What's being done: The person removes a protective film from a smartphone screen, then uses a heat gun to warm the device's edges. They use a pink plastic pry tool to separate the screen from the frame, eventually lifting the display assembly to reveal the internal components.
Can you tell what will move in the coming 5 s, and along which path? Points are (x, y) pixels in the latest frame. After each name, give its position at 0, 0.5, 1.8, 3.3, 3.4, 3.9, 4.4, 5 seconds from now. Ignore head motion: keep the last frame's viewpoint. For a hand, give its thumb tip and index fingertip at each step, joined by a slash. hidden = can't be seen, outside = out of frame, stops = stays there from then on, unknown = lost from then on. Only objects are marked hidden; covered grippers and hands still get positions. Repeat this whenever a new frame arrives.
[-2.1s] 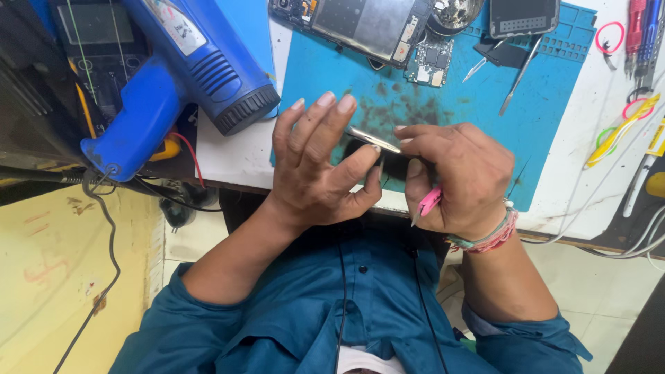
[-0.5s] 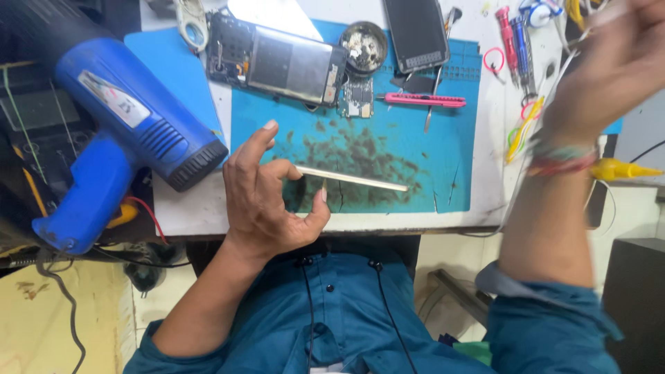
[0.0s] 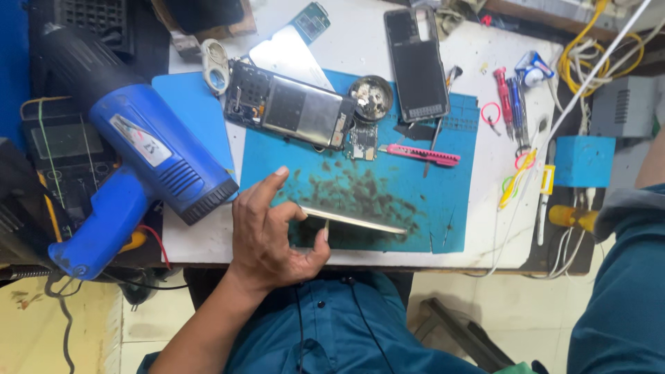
black smartphone with silver frame: (349, 222) (356, 224) (333, 229) (335, 227) (333, 227) (332, 225) (329, 225) (329, 218)
clear plastic film: hidden hidden (315, 295) (316, 292) (316, 295) (319, 300) (322, 294) (319, 278)
left hand: (321, 228)/(298, 210) (326, 230)/(306, 216) (330, 233)/(307, 219) (329, 233)/(306, 217) (331, 240)/(308, 219) (332, 241)/(310, 218) (331, 241)/(307, 217) (336, 243)/(307, 197)
right hand: (625, 44)/(635, 39) (558, 85)/(571, 82) (344, 241)/(338, 242) (342, 242)/(334, 238) (339, 240)/(332, 235) (339, 237)/(338, 229) (341, 236)/(339, 228) (337, 220)/(342, 208)

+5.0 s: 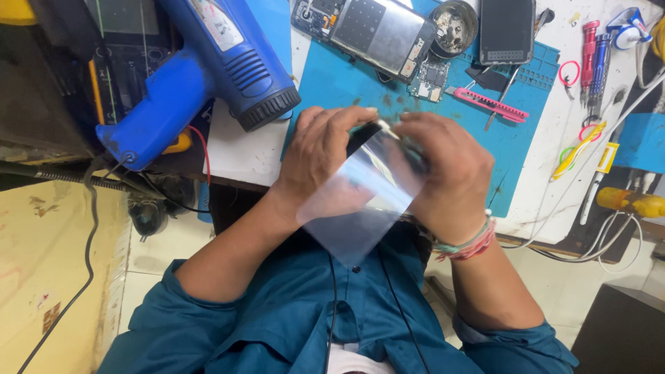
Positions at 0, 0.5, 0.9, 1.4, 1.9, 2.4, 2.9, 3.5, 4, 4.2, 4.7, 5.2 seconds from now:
black smartphone with silver frame: (382, 140) (380, 209) (364, 252) (363, 258) (360, 259) (362, 259) (371, 267) (368, 263) (361, 255) (368, 260) (378, 266) (384, 263)
clear plastic film: (359, 203) (501, 160) (477, 188) (453, 217) (433, 241) (448, 224) (471, 229) (472, 216) (432, 238) (460, 213) (486, 211) (481, 215)
left hand: (380, 174)/(366, 110) (351, 174)/(401, 141) (327, 200)/(392, 200) (330, 203)/(389, 208) (327, 204)/(388, 211) (330, 203)/(388, 212) (345, 219)/(397, 223) (336, 213)/(394, 219) (327, 199)/(386, 208) (336, 209)/(395, 218) (349, 220)/(410, 223) (362, 228)/(410, 240)
right hand: (390, 144)/(401, 129) (411, 183)/(415, 166) (399, 227)/(392, 224) (391, 252)/(385, 253) (379, 279)/(378, 279) (384, 269)/(381, 268) (403, 245)/(397, 247) (399, 252)/(394, 254) (383, 276)/(383, 274) (393, 259)/(387, 259) (427, 244)/(423, 238) (433, 240)/(429, 226)

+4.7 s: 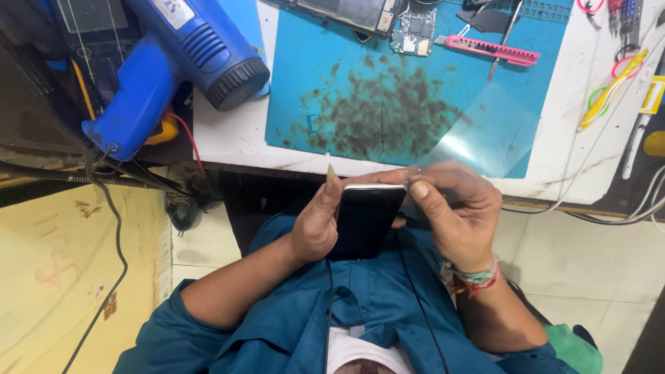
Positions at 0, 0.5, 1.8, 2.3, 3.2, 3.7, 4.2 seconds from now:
black smartphone with silver frame: (367, 219) (376, 216) (385, 224) (387, 223) (389, 238) (365, 150) (354, 178)
clear plastic film: (480, 145) (473, 150) (479, 156) (454, 157) (380, 213) (467, 155) (471, 163)
left hand: (327, 172)/(401, 174) (344, 180)/(406, 193) (371, 185)/(413, 228) (372, 182)/(412, 235) (385, 228)/(411, 232) (326, 124)/(347, 97) (277, 131)/(361, 124)
right hand: (419, 191)/(416, 187) (424, 185)/(419, 172) (406, 181)/(397, 176) (407, 185)/(400, 178) (402, 210)/(384, 204) (429, 169)/(424, 160) (400, 189)/(396, 182)

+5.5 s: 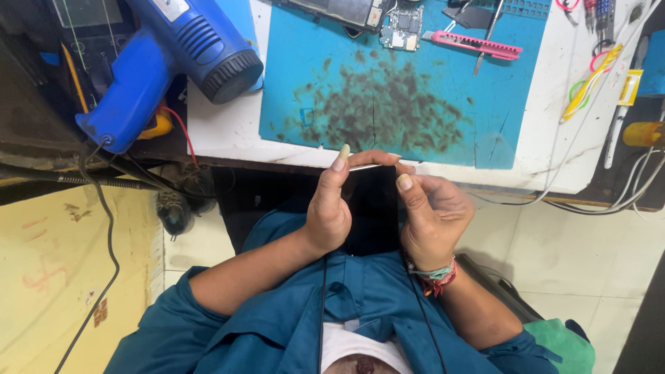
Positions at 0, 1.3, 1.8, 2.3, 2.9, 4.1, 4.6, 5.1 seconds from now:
black smartphone with silver frame: (371, 206) (336, 148) (345, 131) (351, 130) (351, 132) (363, 147) (411, 102) (405, 91)
clear plastic film: (468, 171) (418, 157) (413, 140) (415, 144) (419, 147) (412, 155) (422, 99) (385, 79)
left hand: (338, 154)/(395, 165) (258, 100)/(320, 61) (354, 139)/(306, 65) (363, 146)/(311, 64) (361, 152)/(310, 64) (382, 191)/(313, 92) (384, 114)/(375, 62) (360, 89)/(366, 72)
right hand: (406, 182)/(408, 177) (388, 195)/(378, 209) (412, 178)/(401, 192) (412, 181)/(407, 195) (410, 188)/(399, 202) (433, 183)/(383, 176) (445, 118)/(460, 92) (445, 100)/(452, 83)

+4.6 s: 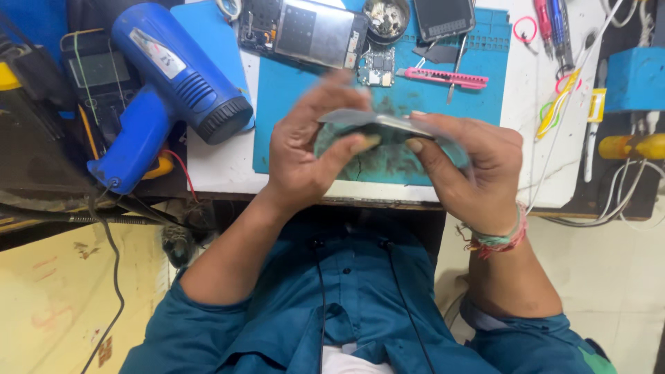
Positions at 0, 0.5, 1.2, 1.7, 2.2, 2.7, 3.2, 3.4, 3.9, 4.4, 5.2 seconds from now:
black smartphone with silver frame: (384, 131) (379, 121) (386, 108) (391, 126) (379, 114) (368, 138) (362, 146) (358, 152) (354, 155) (399, 179) (399, 153)
clear plastic film: (395, 127) (361, 112) (369, 135) (373, 132) (378, 146) hidden hidden hidden (465, 192) hidden hidden
left hand: (361, 142)/(349, 99) (340, 122)/(344, 106) (344, 131)/(351, 112) (340, 129)/(348, 111) (380, 146)/(333, 86) (401, 162)/(344, 88) (387, 176)/(341, 108) (381, 184)/(337, 116) (374, 190)/(335, 121) (404, 209)/(397, 142) (379, 231)/(376, 215)
right hand: (418, 142)/(426, 120) (416, 127)/(420, 112) (406, 134)/(409, 125) (390, 145)/(393, 139) (396, 147)/(406, 143) (387, 168)/(397, 165) (385, 177)/(394, 177) (383, 186)/(397, 184) (501, 185)/(517, 186) (419, 189)/(414, 145) (458, 179)/(458, 141)

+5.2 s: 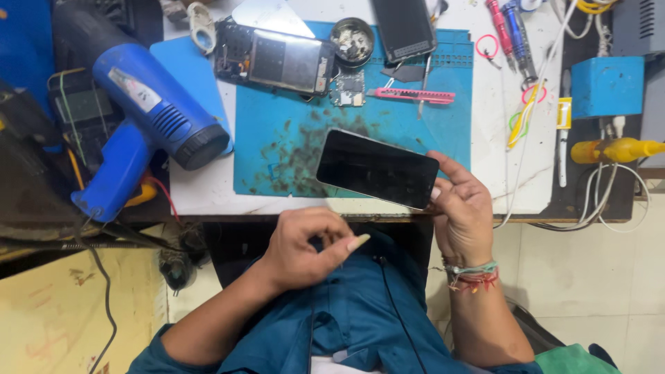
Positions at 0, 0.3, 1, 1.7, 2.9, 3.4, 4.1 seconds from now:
black smartphone with silver frame: (377, 169) (333, 174) (254, 216) outside (254, 203) (259, 215) (258, 212)
blue heat gun: (148, 106) (148, 106) (148, 106) (152, 100) (458, 190) (456, 167) (463, 173)
left hand: (358, 244)/(354, 230) (366, 228)/(355, 165) (310, 251)/(274, 182) (167, 372)/(74, 307) (258, 274)/(285, 209) (248, 284)/(278, 213) (248, 278)/(278, 213)
right hand: (433, 191)/(431, 155) (384, 194)/(356, 161) (344, 192)/(335, 159) (118, 152)/(130, 143) (428, 266)/(415, 227) (427, 251)/(413, 211) (433, 251)/(418, 214)

